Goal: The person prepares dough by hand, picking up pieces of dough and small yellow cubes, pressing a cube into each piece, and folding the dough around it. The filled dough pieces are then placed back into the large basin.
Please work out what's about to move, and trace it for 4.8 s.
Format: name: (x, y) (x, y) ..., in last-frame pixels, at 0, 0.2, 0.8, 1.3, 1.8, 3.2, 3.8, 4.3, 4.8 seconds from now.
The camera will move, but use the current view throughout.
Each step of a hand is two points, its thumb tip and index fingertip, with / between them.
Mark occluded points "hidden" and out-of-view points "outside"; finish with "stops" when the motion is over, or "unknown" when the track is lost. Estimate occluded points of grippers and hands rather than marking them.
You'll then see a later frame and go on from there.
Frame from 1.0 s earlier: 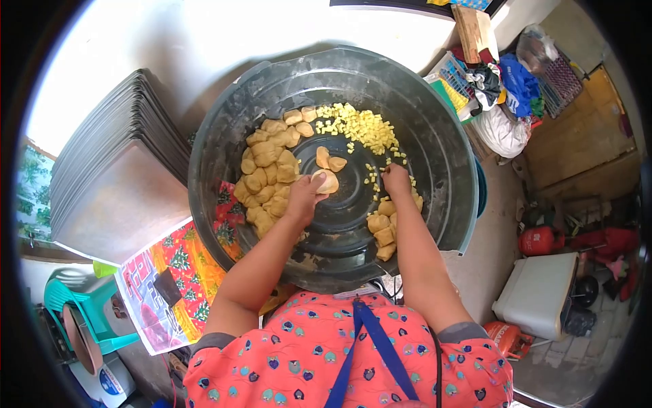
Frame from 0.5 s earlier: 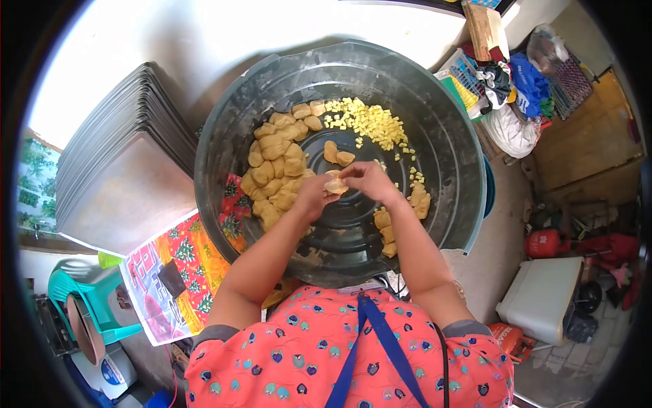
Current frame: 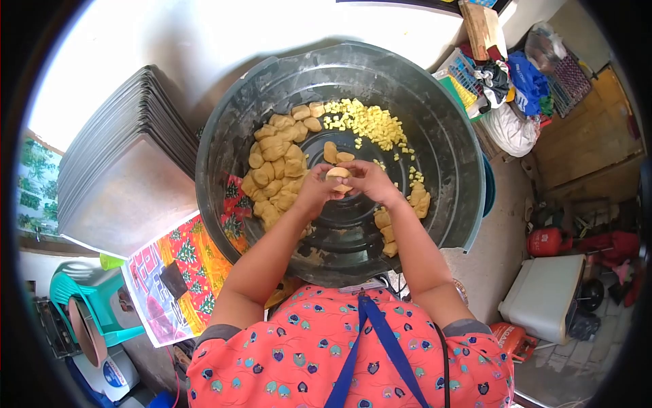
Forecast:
tan dough piece: (339, 178) (332, 177) (340, 174) (504, 155) hidden hidden hidden hidden hidden
tan dough piece: (345, 157) (345, 157) (345, 157) (345, 157) (345, 157) (352, 157) (336, 181) (337, 174) (341, 171)
small yellow cube: hidden hidden hidden hidden hidden (375, 154) (352, 164) hidden hidden
left hand: (340, 178)/(337, 171) (334, 178)/(331, 166) (330, 163)/(336, 159) (369, 232)/(376, 212) (357, 216)/(360, 209) (348, 163)/(345, 158) (334, 176)/(341, 174) (328, 168)/(343, 170) (344, 177)/(346, 173)
right hand: (344, 180)/(340, 167) (336, 185)/(330, 172) (342, 178)/(340, 170) (503, 159)/(512, 147) (379, 178)/(386, 173) (374, 155)/(377, 150) (352, 163)/(347, 156) (342, 176)/(343, 168) (342, 179)/(340, 165)

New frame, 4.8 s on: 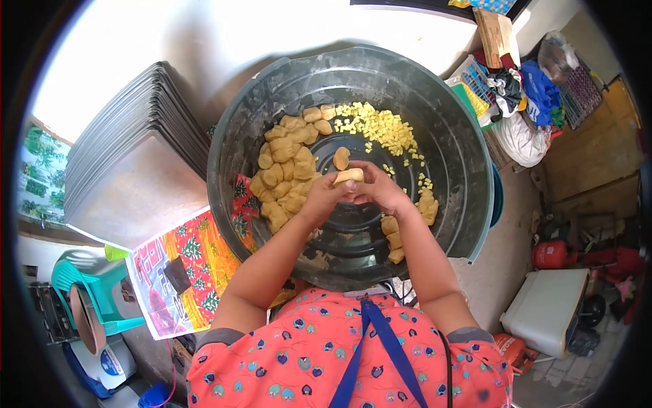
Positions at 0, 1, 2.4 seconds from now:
left hand: (352, 183)/(355, 178) (349, 180)/(353, 166) (319, 171)/(322, 168)
right hand: (350, 184)/(349, 170) (363, 180)/(362, 171) (337, 162)/(338, 146)

